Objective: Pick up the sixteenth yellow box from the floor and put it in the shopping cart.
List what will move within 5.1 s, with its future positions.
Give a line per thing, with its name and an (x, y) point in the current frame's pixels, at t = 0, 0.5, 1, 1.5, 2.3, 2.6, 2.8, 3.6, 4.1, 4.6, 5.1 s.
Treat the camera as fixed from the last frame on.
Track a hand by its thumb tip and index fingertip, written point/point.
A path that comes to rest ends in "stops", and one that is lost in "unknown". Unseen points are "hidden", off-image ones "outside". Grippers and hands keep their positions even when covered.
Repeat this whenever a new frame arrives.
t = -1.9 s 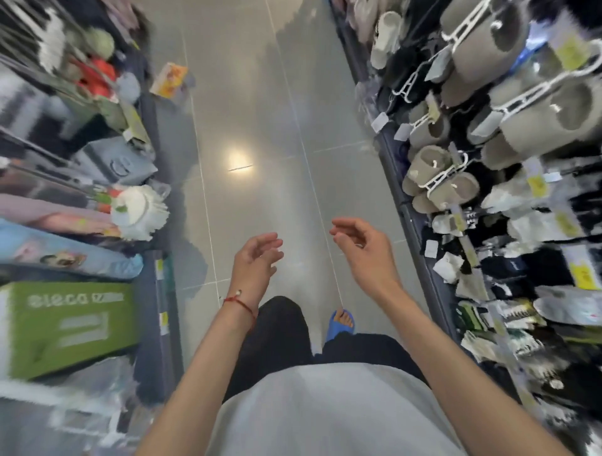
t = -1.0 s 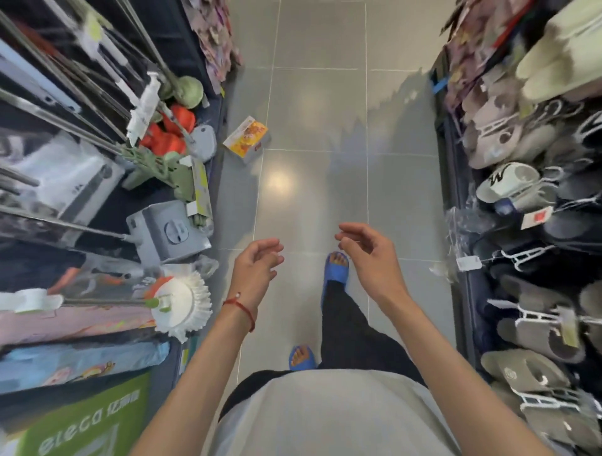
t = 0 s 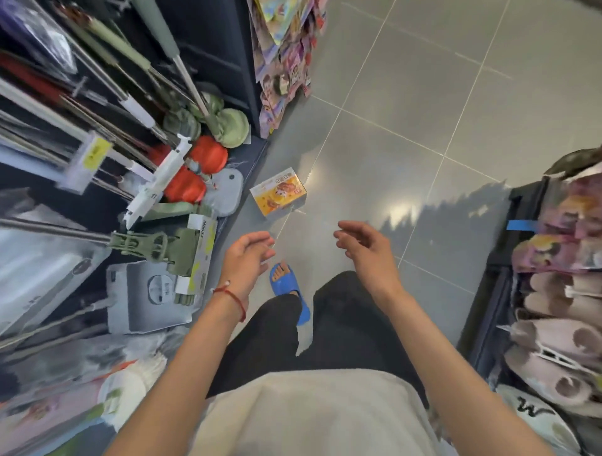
yellow and white snack box: (278, 194) (278, 194) (278, 194) (278, 194) (277, 190) (285, 194) (292, 201) (301, 197) (322, 166) (350, 142) (398, 196)
left hand: (264, 246)/(271, 236) (279, 168)/(279, 161) (272, 175)/(274, 176) (270, 211)/(267, 214) (269, 200)/(266, 206) (271, 197)/(272, 208) (274, 198)/(274, 211) (279, 183)/(272, 197) (292, 139)/(284, 157) (327, 106)/(309, 120) (385, 146)/(370, 152)
right hand: (342, 235)/(338, 225) (333, 146)/(326, 145) (319, 157)/(314, 155) (304, 187)/(306, 187) (292, 194)/(296, 188) (296, 190)/(307, 190) (298, 187)/(313, 195) (313, 180)/(322, 183) (337, 147)/(350, 154) (379, 117)/(387, 139) (440, 204)/(443, 214)

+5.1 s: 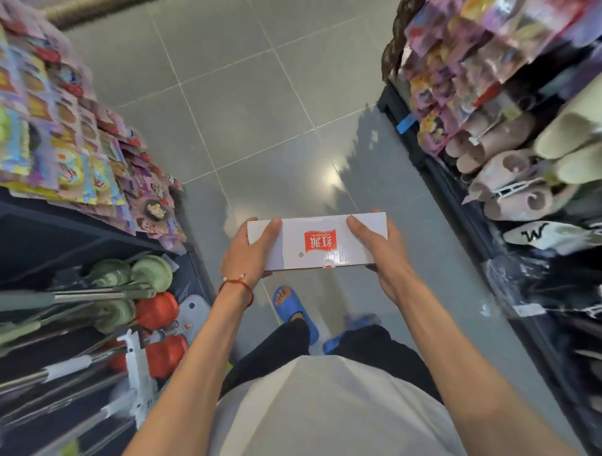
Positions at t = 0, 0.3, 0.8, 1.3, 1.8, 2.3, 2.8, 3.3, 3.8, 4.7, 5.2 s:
yellow and white snack box: (318, 242) (430, 291) (594, 391) outside outside outside outside outside outside outside outside
left hand: (274, 220)/(269, 229) (410, 279)/(374, 253) (587, 360)/(540, 315) outside outside outside outside unknown
right hand: (349, 222)/(358, 223) (473, 281)/(472, 280) outside outside outside outside outside outside unknown

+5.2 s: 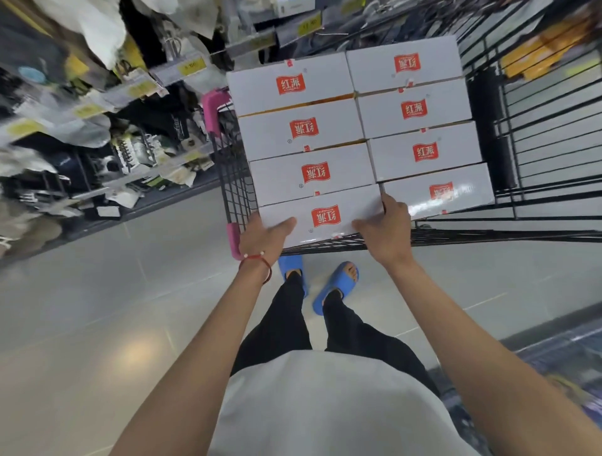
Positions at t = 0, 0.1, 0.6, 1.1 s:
left hand: (294, 216)/(272, 217) (293, 215)/(271, 216) (291, 215)/(262, 204) (293, 237)/(268, 215)
right hand: (354, 224)/(372, 203) (362, 231)/(375, 207) (364, 213)/(404, 187) (366, 233)/(382, 200)

